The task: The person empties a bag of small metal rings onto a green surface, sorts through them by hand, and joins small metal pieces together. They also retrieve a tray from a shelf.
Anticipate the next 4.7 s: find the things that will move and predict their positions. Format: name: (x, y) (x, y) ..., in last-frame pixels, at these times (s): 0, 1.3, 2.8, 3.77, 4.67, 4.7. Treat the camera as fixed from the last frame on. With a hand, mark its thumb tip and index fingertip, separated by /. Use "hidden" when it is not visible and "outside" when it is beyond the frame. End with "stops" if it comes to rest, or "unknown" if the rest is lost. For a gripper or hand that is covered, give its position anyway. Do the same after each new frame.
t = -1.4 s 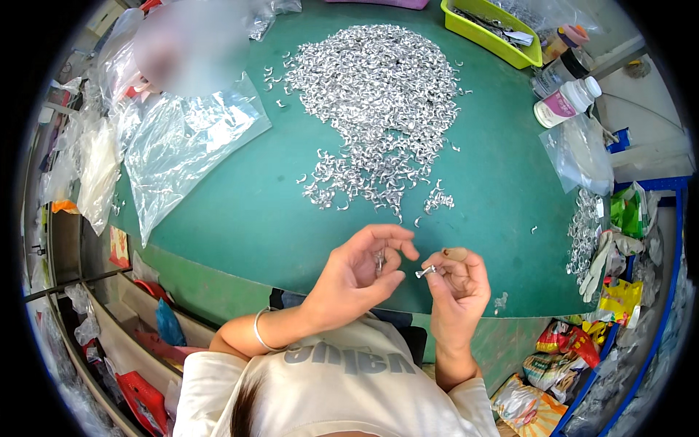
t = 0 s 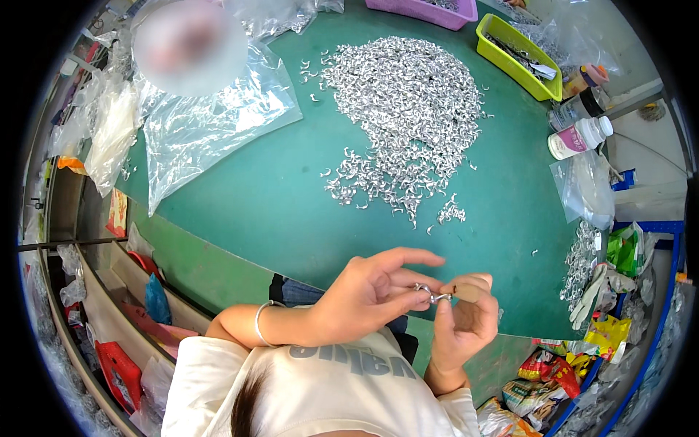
small curved metal piece: (440, 297) (445, 318) (440, 314) (456, 299) (423, 324) (423, 324)
bunch of small metal rings: (422, 288) hidden hidden (411, 297) (418, 309) (418, 310)
left hand: (421, 295)/(437, 260) (428, 316)/(447, 307) (422, 327)/(431, 322) (412, 303)/(426, 250) (413, 312)/(441, 246) (413, 313)/(442, 246)
right hand: (435, 298)/(454, 287) (439, 314)/(468, 303) (434, 311)/(459, 297) (449, 299)/(469, 290) (432, 321)/(442, 319) (433, 322)/(441, 321)

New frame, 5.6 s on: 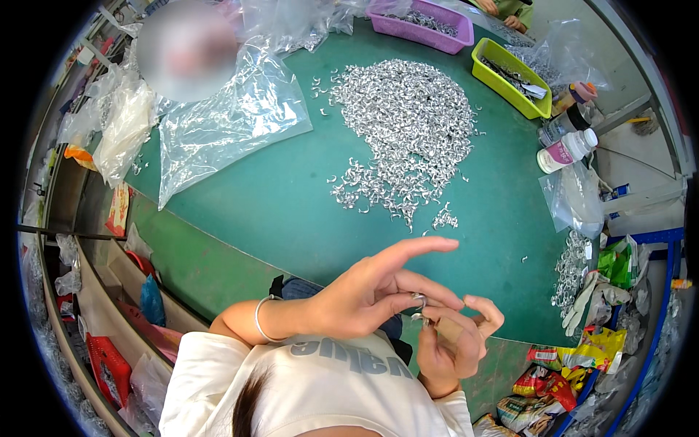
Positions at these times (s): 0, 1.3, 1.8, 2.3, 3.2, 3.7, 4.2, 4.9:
bunch of small metal rings: (419, 298) hidden hidden hidden hidden (388, 236) (388, 240) (386, 243)
small curved metal piece: hidden hidden hidden (429, 232) (414, 248) (414, 250) (415, 253) (418, 257)
left hand: (412, 299)/(447, 240) (398, 245)/(410, 248) (389, 223)/(401, 206) (385, 241)/(398, 224) (405, 251)/(412, 244) (404, 248)/(413, 244) (406, 246)/(412, 245) (405, 261)/(410, 254)
right hand: (428, 319)/(422, 324) (414, 252)/(420, 239) (420, 254)/(424, 235) (427, 235)/(433, 216) (412, 251)/(430, 231) (411, 256)/(431, 240) (411, 260)/(436, 239) (417, 262)/(434, 244)

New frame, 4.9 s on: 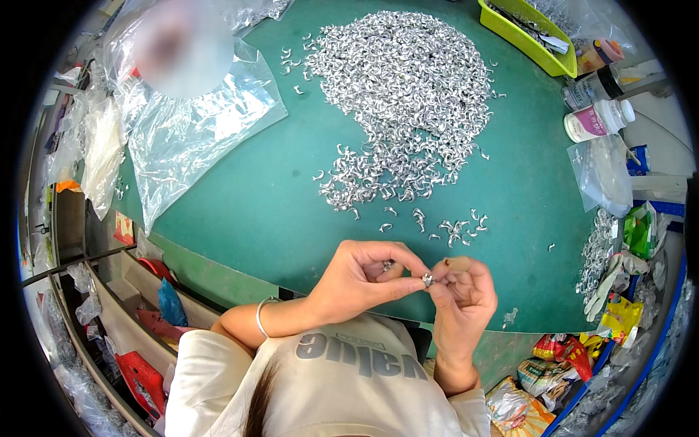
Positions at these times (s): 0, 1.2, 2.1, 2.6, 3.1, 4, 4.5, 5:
bunch of small metal rings: (388, 264) (411, 282) (399, 265) (401, 270) (407, 287) (388, 264) (380, 255) (377, 271)
small curved metal piece: (428, 280) (447, 290) (439, 284) (432, 290) (419, 296) hidden hidden hidden
small curved metal piece: hidden hidden hidden hidden (415, 224) (418, 217) (413, 259) (411, 285)
left hand: (413, 286)/(419, 277) (407, 293)/(429, 239) (400, 266)/(431, 242) (403, 277)/(433, 250) (407, 299)/(428, 276) (390, 245)/(398, 235) (402, 265)/(411, 253) (402, 288)/(411, 277)
right hand: (428, 285)/(449, 261) (455, 294)/(462, 277) (450, 290)/(451, 273) (427, 295)/(457, 283) (413, 298)/(438, 293) (427, 225)/(431, 213) (417, 265)/(434, 245) (415, 288)/(438, 265)

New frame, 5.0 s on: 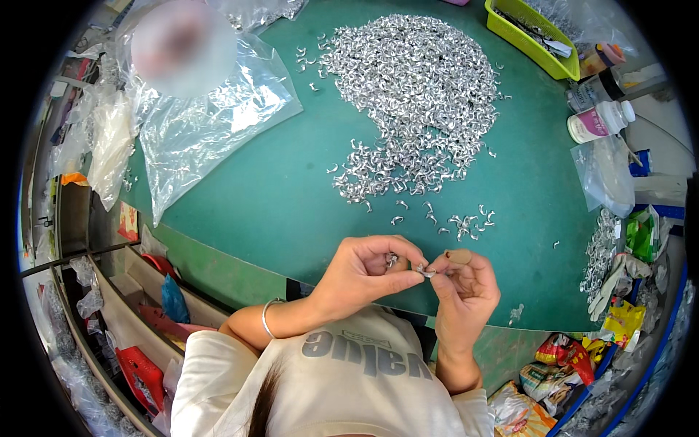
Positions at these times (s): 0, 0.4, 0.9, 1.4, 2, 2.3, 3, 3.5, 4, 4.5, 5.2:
bunch of small metal rings: (391, 259) (391, 265) (392, 252) (392, 242) (392, 254) (395, 260) (396, 257) (403, 265) (409, 266) (396, 271) (403, 287)
small curved metal piece: (425, 272) (428, 278) (410, 259) hidden hidden hidden hidden hidden hidden hidden hidden
small curved metal piece: (443, 231) (443, 231) (443, 231) (442, 229) (448, 254) (454, 258) (447, 262) (421, 260) (443, 270) (443, 282) (442, 299)
left hand: (415, 276)/(424, 265) (414, 284)/(424, 272) (401, 259)/(408, 254) (385, 219)/(414, 217) (383, 231)/(429, 223) (386, 238)/(433, 224) (397, 257)/(426, 225) (399, 266)/(430, 236) (426, 276)/(449, 251) (423, 283)/(440, 269) (421, 304)/(436, 290)
right hand: (428, 276)/(450, 254) (430, 283)/(455, 264) (441, 258)/(459, 243) (442, 228)/(451, 211) (453, 259)/(469, 238) (456, 262)/(476, 242) (451, 270)/(467, 258) (429, 275)/(425, 269) (446, 275)/(452, 263) (450, 282)/(456, 267) (445, 297)/(459, 287)

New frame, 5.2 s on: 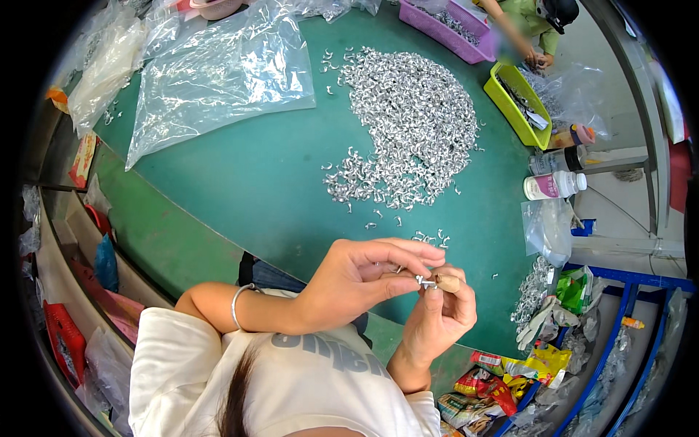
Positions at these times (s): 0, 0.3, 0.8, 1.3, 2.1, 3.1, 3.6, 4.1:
bunch of small metal rings: (399, 269) (393, 264) hidden hidden hidden (405, 213) (409, 222) (410, 232)
small curved metal piece: (427, 283) (427, 278) (432, 256) hidden hidden hidden hidden hidden
small curved metal piece: hidden hidden hidden hidden (436, 209) (435, 234) (437, 240) (435, 250)
left hand: (411, 284)/(426, 273) (411, 279)/(425, 272) (400, 217)/(411, 221) (479, 32)/(478, 35) (430, 205)/(432, 203) (427, 233)/(431, 220) (427, 243)/(432, 231) (426, 251)/(431, 241)
right hand: (424, 285)/(437, 278) (432, 282)/(432, 272) (441, 257)/(444, 244) (426, 234)/(427, 227) (434, 213)/(448, 197) (434, 239)/(454, 223) (434, 248)/(461, 236) (430, 257)/(455, 252)

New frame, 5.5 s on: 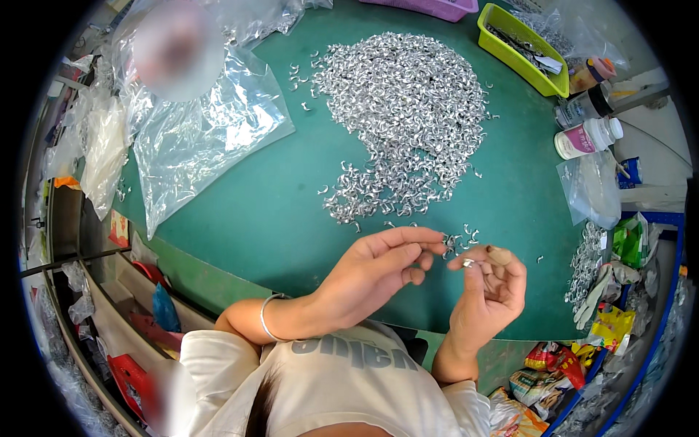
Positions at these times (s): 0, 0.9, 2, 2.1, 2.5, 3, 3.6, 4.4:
bunch of small metal rings: hidden (396, 251) (409, 265) (409, 266) (411, 267) (390, 268) (395, 274) (388, 283)
left hand: (415, 250)/(439, 239) (392, 237)/(407, 246) (400, 238)/(444, 238) (397, 237)/(444, 243) (405, 242)/(440, 244) (413, 285)/(418, 272) (414, 288)/(419, 274) (415, 303)/(419, 291)
right hand: (458, 265)/(480, 249) (461, 265)/(475, 252) (424, 277)/(435, 266) (421, 280)/(432, 267) (430, 277)/(435, 265) (439, 269)/(426, 266) (436, 274)/(425, 269) (433, 283)/(418, 280)

